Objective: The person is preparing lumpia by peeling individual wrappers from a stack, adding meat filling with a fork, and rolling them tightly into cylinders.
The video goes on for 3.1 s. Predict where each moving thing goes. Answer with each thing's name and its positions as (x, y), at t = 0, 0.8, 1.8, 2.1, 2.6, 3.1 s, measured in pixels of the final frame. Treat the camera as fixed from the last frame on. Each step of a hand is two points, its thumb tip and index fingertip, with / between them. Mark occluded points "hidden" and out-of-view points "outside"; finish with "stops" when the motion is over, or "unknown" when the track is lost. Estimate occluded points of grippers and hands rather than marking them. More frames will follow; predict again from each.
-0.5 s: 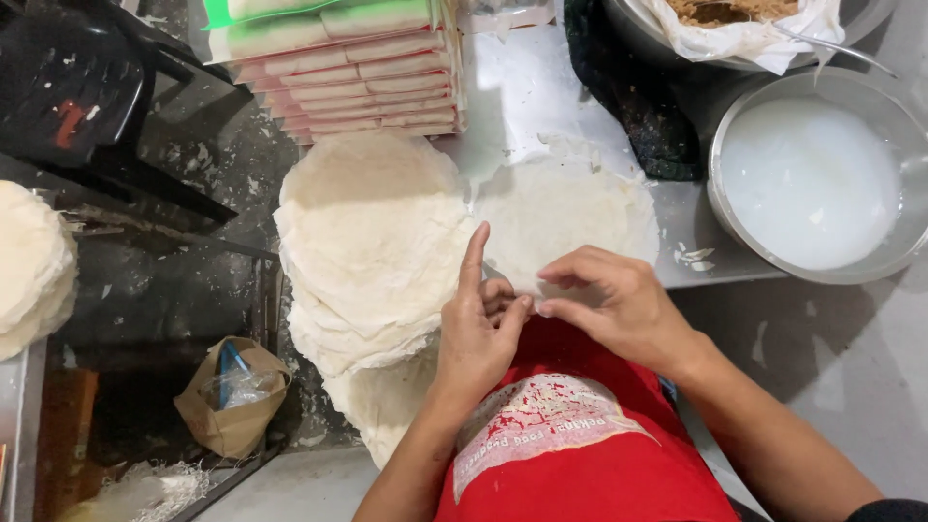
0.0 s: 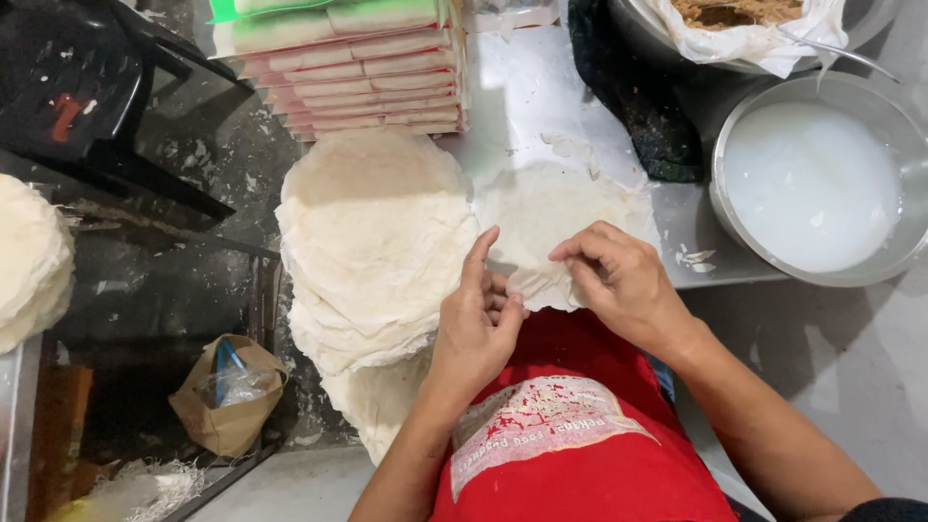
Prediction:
thin round lumpia wrapper: (563, 235) (562, 259) (544, 267) (548, 269) (548, 253) (546, 251)
left hand: (517, 298)/(486, 228) (513, 287)/(493, 217) (477, 236)/(490, 230) (540, 244)/(533, 221) (503, 232)/(512, 223) (522, 228)/(517, 223)
right hand: (569, 262)/(554, 259) (567, 224)/(554, 207) (580, 204)/(575, 196) (551, 236)/(551, 227) (574, 204)/(568, 198) (588, 216)/(586, 231)

